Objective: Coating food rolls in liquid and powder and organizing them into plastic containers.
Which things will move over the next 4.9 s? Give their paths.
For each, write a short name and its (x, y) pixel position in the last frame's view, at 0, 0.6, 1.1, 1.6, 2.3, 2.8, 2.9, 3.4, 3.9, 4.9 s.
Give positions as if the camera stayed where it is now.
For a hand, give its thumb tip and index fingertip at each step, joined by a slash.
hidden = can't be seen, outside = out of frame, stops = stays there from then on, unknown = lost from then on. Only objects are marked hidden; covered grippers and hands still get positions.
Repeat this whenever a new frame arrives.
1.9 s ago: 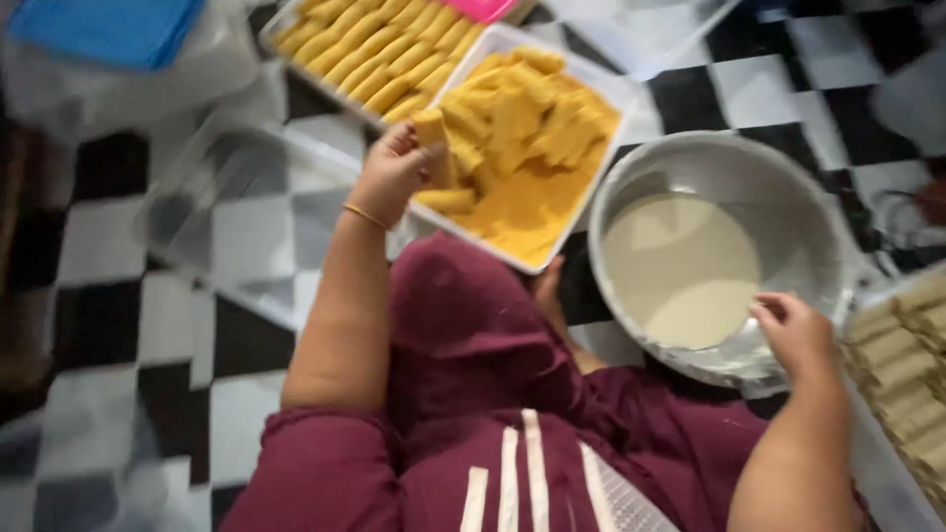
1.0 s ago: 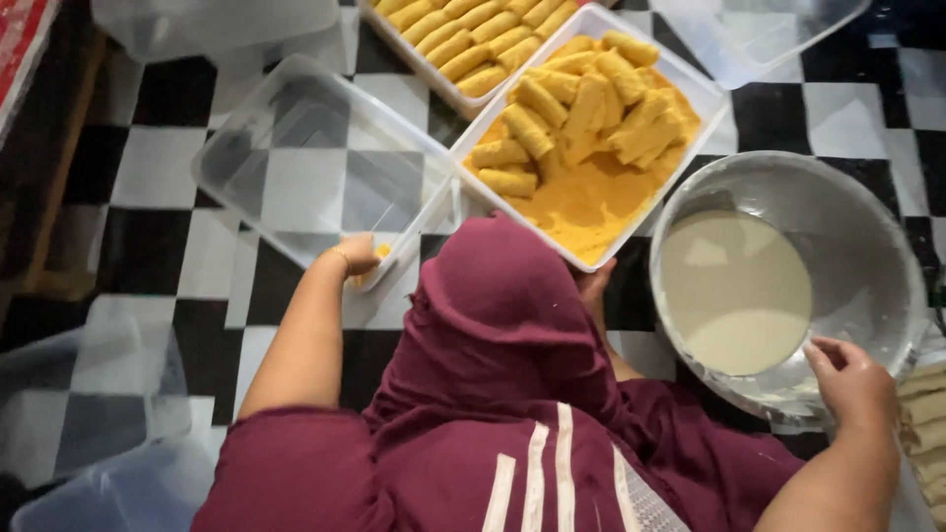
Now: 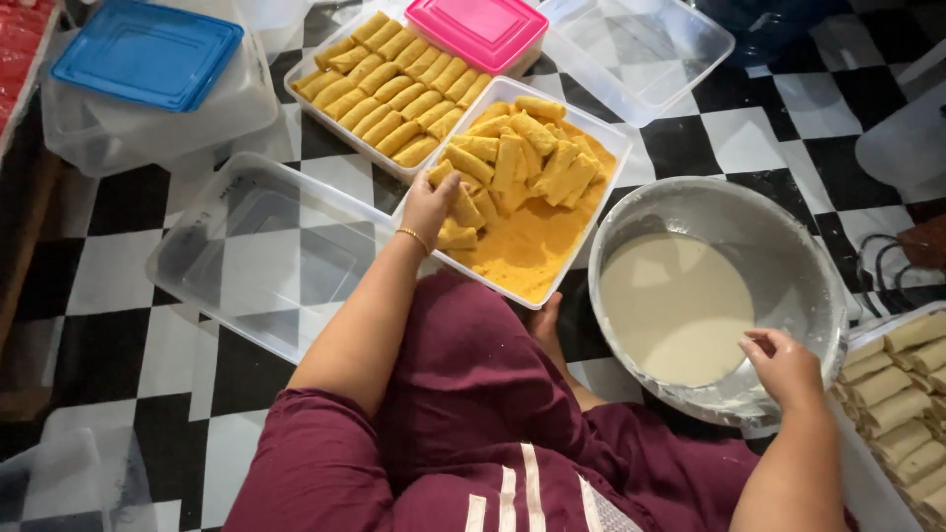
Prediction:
yellow crumb-coated roll: (457, 197) (495, 206) (496, 212) (501, 220) (519, 213) (302, 253) (284, 285) (306, 339) stops
yellow crumb-coated roll: (457, 236) (457, 236) (457, 236) (457, 236) (457, 236) (457, 236) (457, 236) (457, 236) (451, 244) (394, 220)
left hand: (453, 177)/(451, 167) (493, 229)/(497, 192) (494, 225)/(504, 196) (497, 200)/(508, 210) (521, 229)/(526, 204) (316, 247)/(315, 229) (302, 288)/(293, 280) (320, 326)/(316, 327) (441, 250)/(431, 246) (392, 218)/(398, 200)
right hand: (747, 347)/(752, 338) (753, 345)/(758, 336) (752, 343)/(758, 335) (752, 344)/(759, 335) (750, 351)/(757, 341) (744, 349)/(752, 340) (741, 353)/(749, 344) (737, 361)/(746, 353) stops

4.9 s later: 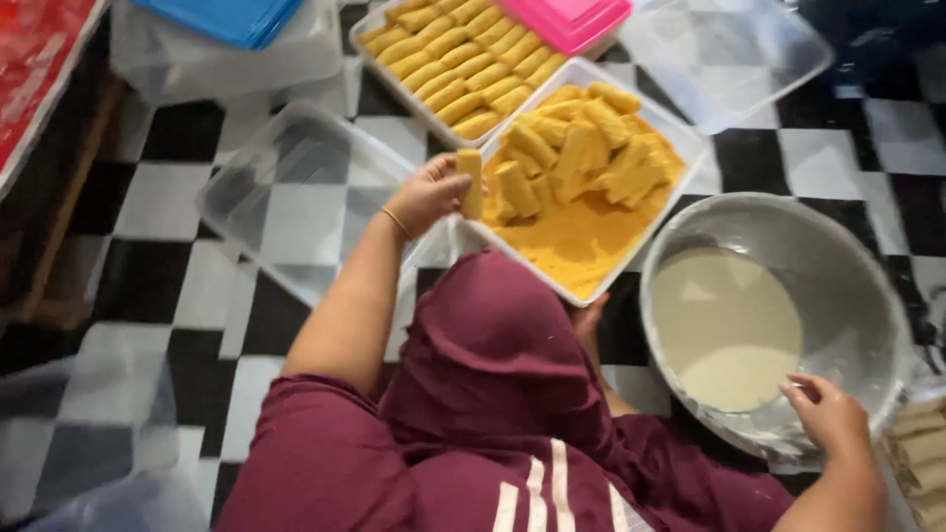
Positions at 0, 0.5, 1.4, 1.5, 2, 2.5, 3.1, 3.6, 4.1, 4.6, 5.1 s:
yellow crumb-coated roll: (470, 183) (345, 271) (332, 288) stops
yellow crumb-coated roll: (516, 189) (516, 189) (528, 192) (529, 201) (328, 238) (322, 257) (314, 278) stops
yellow crumb-coated roll: hidden hidden hidden hidden hidden hidden (511, 178) (508, 168) (311, 220) (303, 245) (294, 270)
left hand: (463, 181)/(471, 164) (348, 279)/(344, 266) (526, 203)/(526, 186) (526, 213)/(526, 197) (332, 229)/(324, 202) (363, 225)/(354, 202) (499, 202)/(493, 190) (476, 158)/(476, 141) (317, 223)/(306, 208) (350, 201)/(340, 189) (510, 181)/(497, 164)
right hand: (787, 391)/(794, 382) (789, 388)/(799, 383) (795, 399)/(804, 389) (791, 402)/(798, 393) (784, 386)/(795, 383) (785, 390)/(795, 383) (788, 392)/(797, 382) (783, 395)/(791, 387) (780, 390)/(791, 386) (776, 391)/(786, 381) (766, 397)/(773, 386)

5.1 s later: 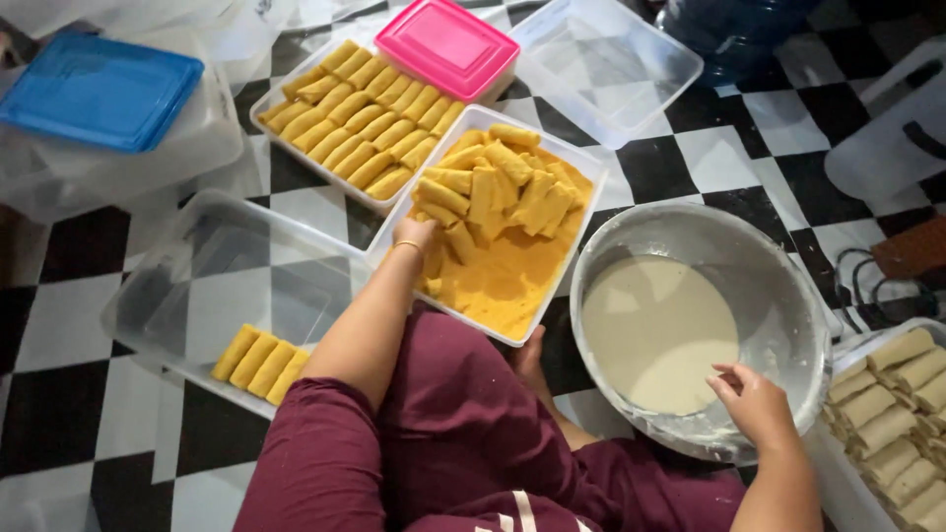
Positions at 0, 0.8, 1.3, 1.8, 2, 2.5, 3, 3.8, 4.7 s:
yellow crumb-coated roll: (432, 254) (289, 233) (223, 342) (227, 347) stops
yellow crumb-coated roll: hidden hidden hidden hidden (440, 199) (413, 209) (313, 267) (191, 338) (191, 338)
yellow crumb-coated roll: hidden hidden hidden hidden hidden hidden (435, 219) (439, 209) (182, 283)
left hand: (438, 222)/(424, 206) (259, 225)/(249, 207) (224, 339)/(224, 331) (376, 226)/(378, 227) (440, 191)/(414, 191) (404, 206)/(364, 164) (190, 305)/(170, 276) (442, 208)/(435, 213) (179, 300)/(176, 271)
right hand: (714, 384)/(719, 372) (718, 380)/(724, 370) (721, 394)/(728, 387) (710, 390)/(714, 377) (710, 393)/(716, 383) (708, 395)/(713, 383) (735, 401)/(741, 389) (706, 399)/(711, 388) (724, 401)/(727, 390)

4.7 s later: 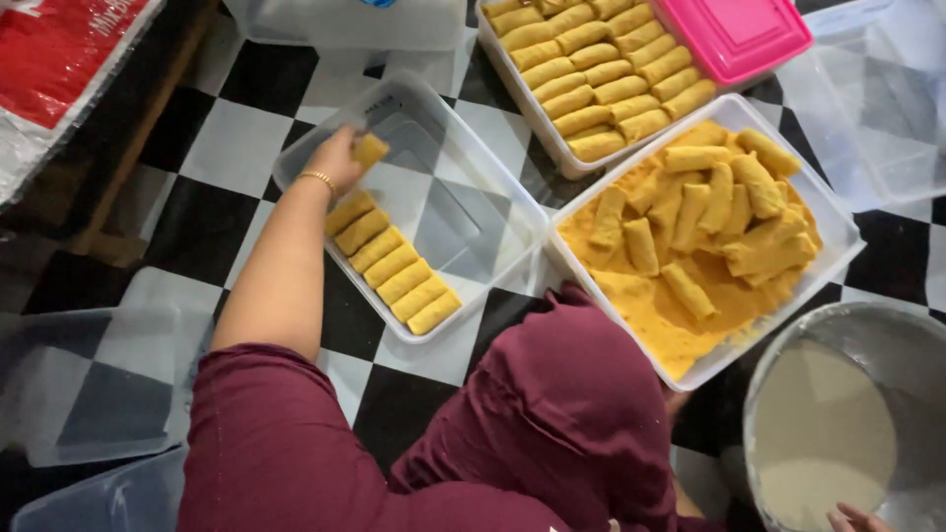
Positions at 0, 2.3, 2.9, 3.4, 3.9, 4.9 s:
yellow crumb-coated roll: (367, 152) (339, 197) (339, 197) (339, 197) (339, 197) (341, 187)
yellow crumb-coated roll: (608, 216) (342, 172) (323, 183) (323, 183) (323, 183) (328, 170)
left hand: (358, 169)/(364, 137) (344, 176)/(338, 167) (388, 226)/(383, 214) (414, 294)/(392, 267) (397, 251)/(356, 230) (346, 188)/(318, 181)

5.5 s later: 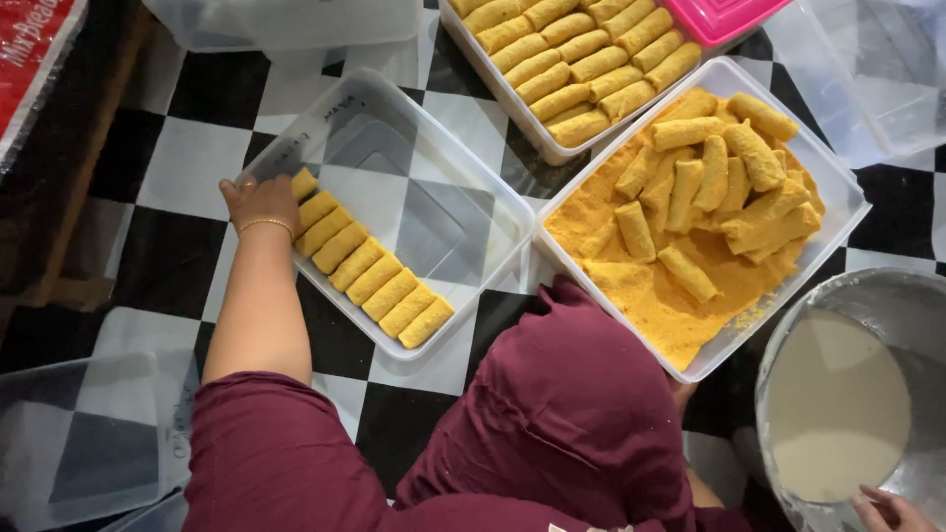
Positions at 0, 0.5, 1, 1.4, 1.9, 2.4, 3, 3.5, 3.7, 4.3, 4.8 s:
yellow crumb-coated roll: (374, 279) (374, 279) (374, 279) (374, 279) (374, 279) (374, 279) (374, 279) (378, 273) (380, 270) (386, 262) (382, 278)
yellow crumb-coated roll: (356, 265) (356, 265) (356, 265) (356, 265) (356, 265) (356, 265) (375, 254) (368, 263) stops
yellow crumb-coated roll: (340, 248) (340, 248) (340, 248) (340, 248) (349, 239) (352, 229) (350, 239) (348, 246) stops
yellow crumb-coated roll: (324, 232) (324, 232) (324, 232) (334, 222) (334, 213) (331, 228) stops
left hand: (278, 201)/(280, 201) (303, 205)/(299, 190) (303, 213)/(282, 196) (321, 232)/(307, 212) (337, 248)/(324, 228) (359, 260)/(351, 239) (359, 289)/(377, 233) (399, 291)/(409, 270) (395, 295)/(408, 268) (393, 294)/(397, 265) (402, 288)/(365, 268)
right hand: (857, 500)/(866, 489) (856, 498)/(864, 488) (858, 497)/(867, 488) (856, 495)/(868, 487) (856, 495)/(866, 488) (858, 494)/(868, 489) (855, 491)/(865, 485) (856, 489)/(867, 485) (852, 490)/(863, 485) (850, 485)/(860, 479) (848, 480)/(858, 471)

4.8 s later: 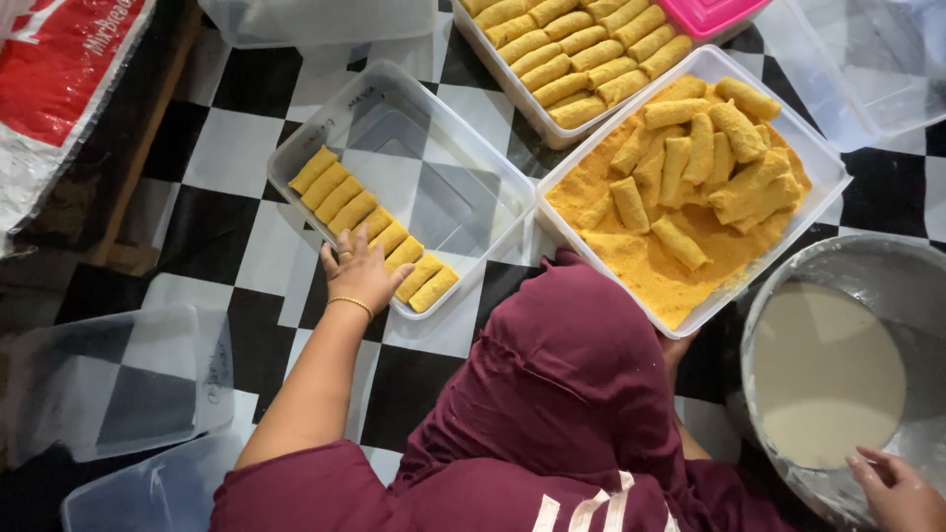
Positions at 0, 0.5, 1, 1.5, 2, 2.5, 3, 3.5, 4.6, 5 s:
yellow crumb-coated roll: (630, 205) (630, 205) (630, 205) (630, 205) (644, 219) (464, 227) (497, 255) (497, 255) hidden hidden
yellow crumb-coated roll: (680, 244) (680, 244) (680, 244) (680, 244) (680, 244) (680, 244) (680, 244) (671, 256) (507, 210) hidden
left hand: (410, 264)/(377, 247) (380, 221)/(341, 216) (348, 189)/(302, 187) (562, 211)/(563, 200) (634, 217)/(637, 212) (462, 230)/(460, 203) (504, 212)/(506, 189) (673, 249)/(674, 242) (508, 221)/(504, 207) (559, 178)/(560, 172)
right hand: (854, 465)/(865, 458) (855, 463)/(867, 459) (853, 468)/(866, 465) (852, 472)/(861, 462) (844, 472)/(850, 460) (834, 448)/(843, 441) (839, 456)/(847, 445) (834, 449)/(839, 435) stops

